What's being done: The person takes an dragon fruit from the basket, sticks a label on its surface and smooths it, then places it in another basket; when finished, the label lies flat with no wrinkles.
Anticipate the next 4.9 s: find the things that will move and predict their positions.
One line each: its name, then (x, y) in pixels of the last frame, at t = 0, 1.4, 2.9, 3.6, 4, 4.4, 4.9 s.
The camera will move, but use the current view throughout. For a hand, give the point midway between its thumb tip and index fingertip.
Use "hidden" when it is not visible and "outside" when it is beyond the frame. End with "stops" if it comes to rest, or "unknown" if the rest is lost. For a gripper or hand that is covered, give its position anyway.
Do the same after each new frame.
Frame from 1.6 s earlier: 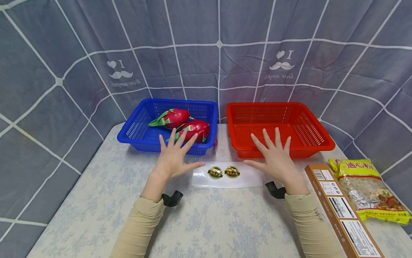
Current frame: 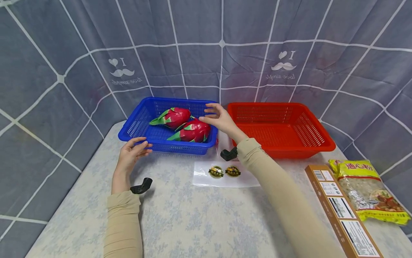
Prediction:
red dragon fruit with green leaves: (194, 131) (191, 132) (205, 121) (219, 180) (221, 192) (220, 192) (218, 189)
left hand: (143, 141) (144, 141) (145, 133) (207, 176) (213, 188) (208, 178) (203, 168)
right hand: (201, 111) (189, 125) (207, 112) (220, 172) (223, 187) (232, 169) (233, 167)

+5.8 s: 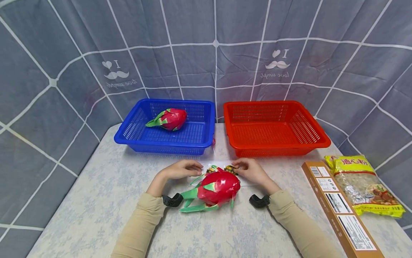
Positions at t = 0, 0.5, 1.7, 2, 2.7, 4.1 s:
round black and gold sticker: (230, 170) (234, 164) (226, 184) (228, 185) (228, 187) (229, 192)
left hand: (199, 171) (204, 164) (219, 184) (222, 189) (218, 186) (217, 190)
right hand: (231, 168) (235, 162) (223, 181) (224, 185) (230, 182) (230, 187)

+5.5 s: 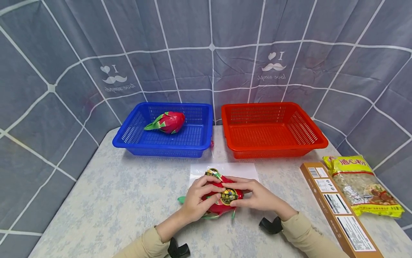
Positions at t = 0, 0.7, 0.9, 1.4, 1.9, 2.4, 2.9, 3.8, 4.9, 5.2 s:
red dragon fruit with green leaves: (219, 197) (248, 175) (262, 142) (253, 129) (255, 135) stops
round black and gold sticker: (229, 196) (264, 170) (283, 143) (261, 126) (259, 138) stops
left hand: (219, 192) (204, 174) (210, 171) (228, 149) (218, 139) (185, 101) (171, 92) (163, 108) (163, 122) (163, 124)
right hand: (225, 195) (263, 169) (281, 141) (260, 125) (251, 118) (223, 125) (208, 142) (203, 146) stops

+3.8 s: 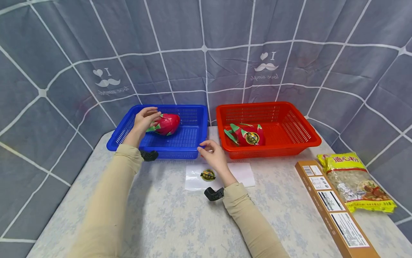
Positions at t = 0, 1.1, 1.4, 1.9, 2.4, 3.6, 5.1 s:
red dragon fruit with green leaves: (165, 125) (166, 124) (166, 124) (168, 126) (167, 126) (205, 146) (215, 201)
left hand: (157, 111) (158, 124) (158, 126) (159, 131) (161, 132) (184, 142) (191, 174)
right hand: (197, 147) (197, 147) (197, 147) (197, 147) (197, 147) (215, 142) (213, 172)

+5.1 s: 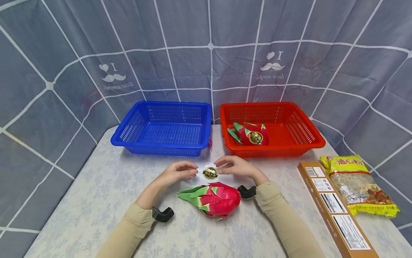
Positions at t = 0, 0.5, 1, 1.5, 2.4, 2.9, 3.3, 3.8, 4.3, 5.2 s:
red dragon fruit with green leaves: (217, 199) (217, 199) (217, 199) (219, 199) (218, 189) stops
round black and gold sticker: (210, 173) (210, 173) (217, 174) (237, 184) (225, 185) (226, 182) (225, 182) (225, 183) (226, 186) (222, 183)
left hand: (193, 171) (194, 175) (194, 174) (220, 202) (214, 182) (216, 184) (214, 180) (218, 184) (219, 185) (215, 181)
right hand: (215, 170) (213, 172) (218, 171) (234, 178) (223, 180) (219, 182) (222, 177) (220, 177) (225, 172) (224, 180)

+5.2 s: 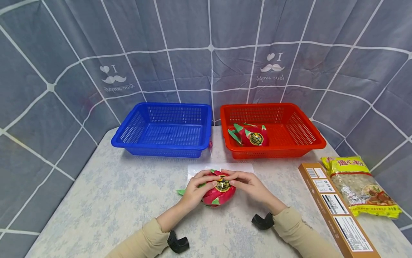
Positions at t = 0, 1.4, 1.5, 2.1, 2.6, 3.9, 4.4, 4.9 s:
red dragon fruit with green leaves: (216, 188) (216, 190) (216, 189) (217, 193) (218, 194) (217, 193) (221, 192) (244, 177)
round black and gold sticker: (223, 184) (223, 186) (223, 185) (224, 190) (224, 192) (223, 191) (228, 190) (259, 173)
left hand: (216, 182) (215, 183) (215, 182) (219, 189) (217, 189) (217, 190) (215, 188) (208, 171)
right hand: (225, 181) (224, 180) (222, 179) (222, 183) (218, 189) (220, 192) (226, 191) (256, 173)

